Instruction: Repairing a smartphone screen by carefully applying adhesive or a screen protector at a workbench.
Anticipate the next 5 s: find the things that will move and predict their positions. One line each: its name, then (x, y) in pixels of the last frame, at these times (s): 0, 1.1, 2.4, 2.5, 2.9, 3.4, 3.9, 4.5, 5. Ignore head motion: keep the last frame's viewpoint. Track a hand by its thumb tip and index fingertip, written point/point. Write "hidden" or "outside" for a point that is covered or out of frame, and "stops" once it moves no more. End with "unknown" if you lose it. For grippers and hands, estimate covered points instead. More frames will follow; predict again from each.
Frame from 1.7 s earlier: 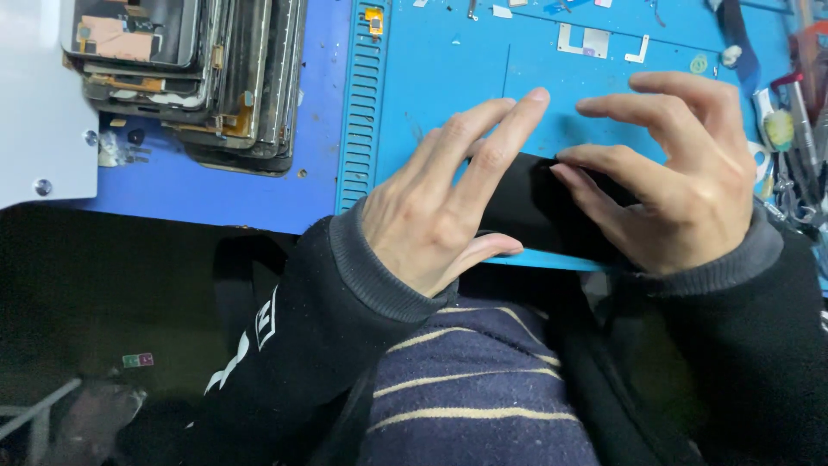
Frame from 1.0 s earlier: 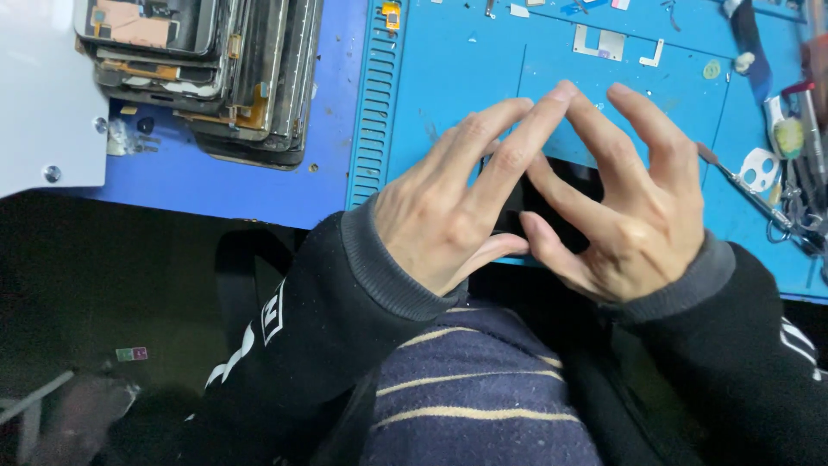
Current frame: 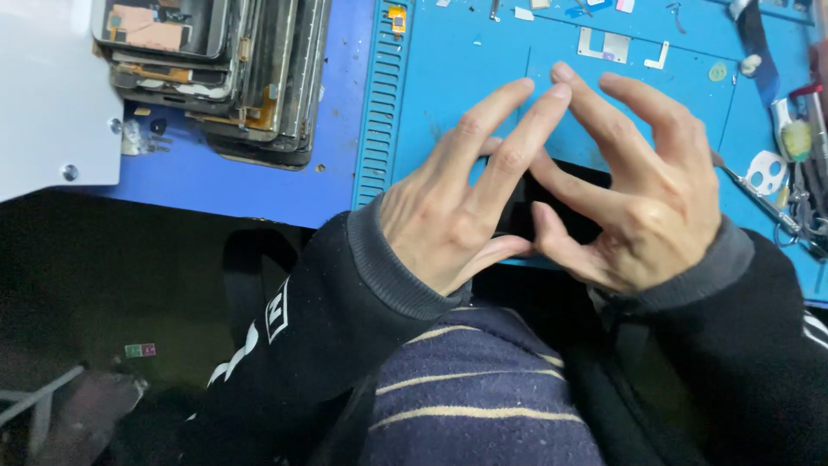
black smartphone screen: (577, 210) (559, 212) (559, 210) (555, 212) (595, 219) (606, 207) (601, 211) (589, 213) (595, 211)
left hand: (524, 253)/(552, 100) (493, 255)/(500, 99) (492, 255)/(482, 88) (491, 257)/(481, 92) (507, 264)/(527, 124) (524, 250)/(522, 108) (525, 252)/(525, 98) (518, 259)/(521, 116) (516, 243)/(521, 112)
right hand: (542, 211)/(530, 164) (556, 169)/(543, 150) (530, 206)/(508, 163) (542, 197)/(517, 163) (563, 180)/(553, 161) (544, 212)/(532, 153) (574, 207)/(554, 165) (533, 163)/(535, 159) (509, 212)/(529, 144)

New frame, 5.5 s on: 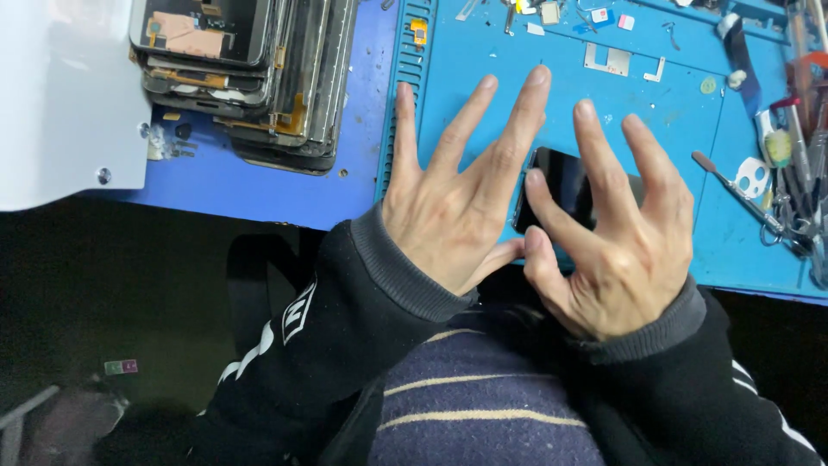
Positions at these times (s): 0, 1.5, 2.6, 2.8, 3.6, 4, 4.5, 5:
black smartphone screen: (608, 207) (617, 209) (613, 210) (621, 211) (611, 196) (636, 192) (715, 243) (605, 80)
left hand: (526, 243)/(535, 98) (520, 244)/(539, 117) (525, 253)/(532, 107) (536, 256)/(538, 106) (569, 227)/(619, 126) (580, 230)/(630, 133) (675, 231)/(700, 209) (551, 74)/(552, 41)
right hand: (534, 226)/(538, 176) (522, 208)/(545, 142) (543, 182)/(546, 157) (561, 179)/(569, 160) (725, 176)/(760, 172) (761, 162)/(794, 160) (753, 169)/(788, 163) (756, 169)/(784, 172)

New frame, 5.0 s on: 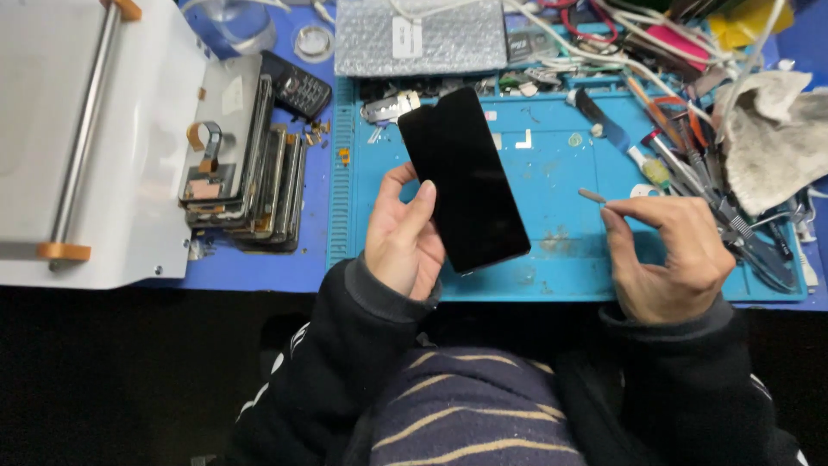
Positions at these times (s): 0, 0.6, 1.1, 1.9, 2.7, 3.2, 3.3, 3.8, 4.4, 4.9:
black smartphone screen: (463, 181) (462, 244) (493, 256) (498, 248) (493, 250) stops
left hand: (426, 187)/(428, 166) (466, 301)/(439, 234) (473, 338)/(502, 331) (518, 287)/(499, 197) (508, 289)/(481, 190) stops
right hand: (611, 209)/(624, 207) (600, 221)/(604, 214) (608, 223)/(612, 216) (594, 242)/(596, 228) (562, 262)/(541, 239) (554, 265)/(540, 227) (563, 267)/(543, 237) (553, 256)/(536, 221) (549, 261)/(532, 222) (541, 253)/(525, 218)

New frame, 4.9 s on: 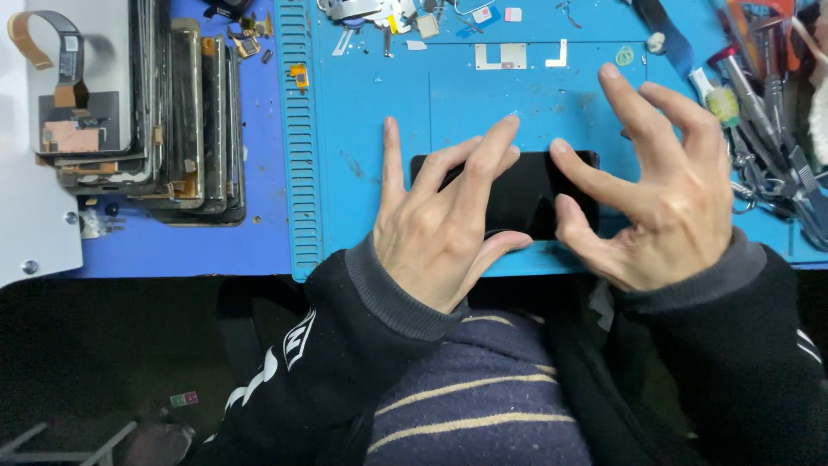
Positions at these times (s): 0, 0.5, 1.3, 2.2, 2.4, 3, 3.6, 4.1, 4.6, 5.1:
black smartphone screen: (506, 197) (506, 200) (503, 200) (512, 201) (511, 201) (512, 199) (510, 199) (495, 198) (492, 198) (494, 182)
left hand: (526, 249)/(512, 118) (525, 253)/(505, 121) (523, 252)/(503, 119) (526, 251)/(485, 118) (526, 251)/(483, 116) (516, 251)/(480, 117) (515, 251)/(477, 120) (472, 259)/(412, 115) (465, 258)/(416, 123) (463, 240)/(422, 111)
right hand: (570, 201)/(556, 153) (584, 224)/(572, 181) (558, 203)/(535, 167) (553, 209)/(530, 179) (542, 234)/(524, 174) (548, 219)/(537, 172) (543, 213)/(527, 165) (548, 220)/(530, 176) (551, 204)/(518, 167) (539, 200)/(502, 152)

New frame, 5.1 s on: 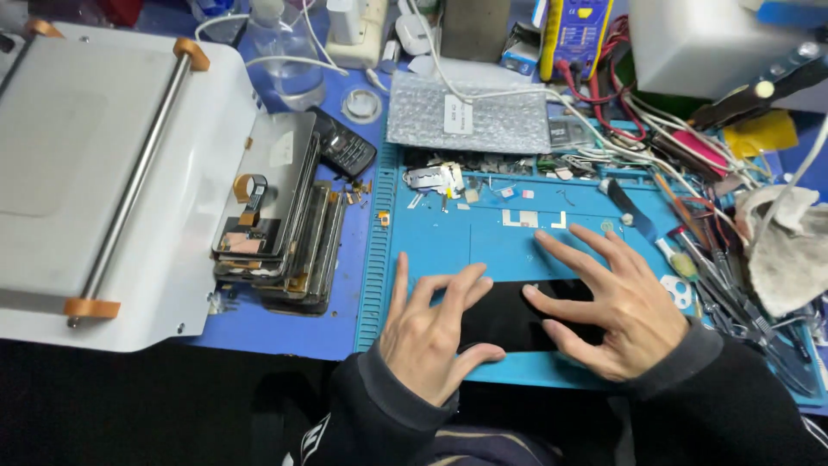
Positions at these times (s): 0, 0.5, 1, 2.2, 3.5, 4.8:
right hand: (555, 334)/(528, 296) (562, 305)/(545, 284) (557, 316)/(524, 290) (558, 327)/(533, 307) (544, 331)/(518, 308) (527, 333)/(509, 298)

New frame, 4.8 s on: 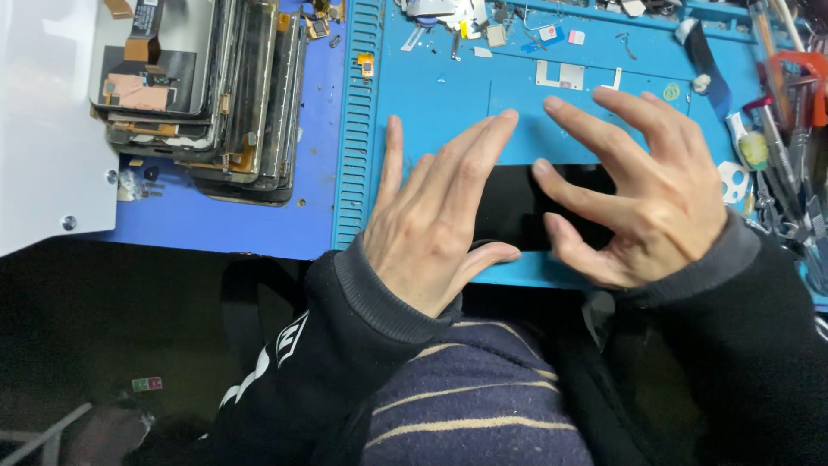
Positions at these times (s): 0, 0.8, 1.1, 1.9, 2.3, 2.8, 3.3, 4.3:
left hand: (517, 262)/(507, 114) (512, 267)/(491, 115) (520, 257)/(507, 113) (485, 275)/(456, 137) (479, 272)/(453, 134) (482, 269)/(452, 130) (479, 269)/(454, 130) (488, 271)/(456, 130)
right hand: (557, 222)/(541, 175) (550, 177)/(542, 167) (580, 191)/(580, 180) (527, 236)/(503, 198) (523, 223)/(496, 193) (520, 220)/(495, 188) (499, 212)/(479, 174) (533, 192)/(528, 173)

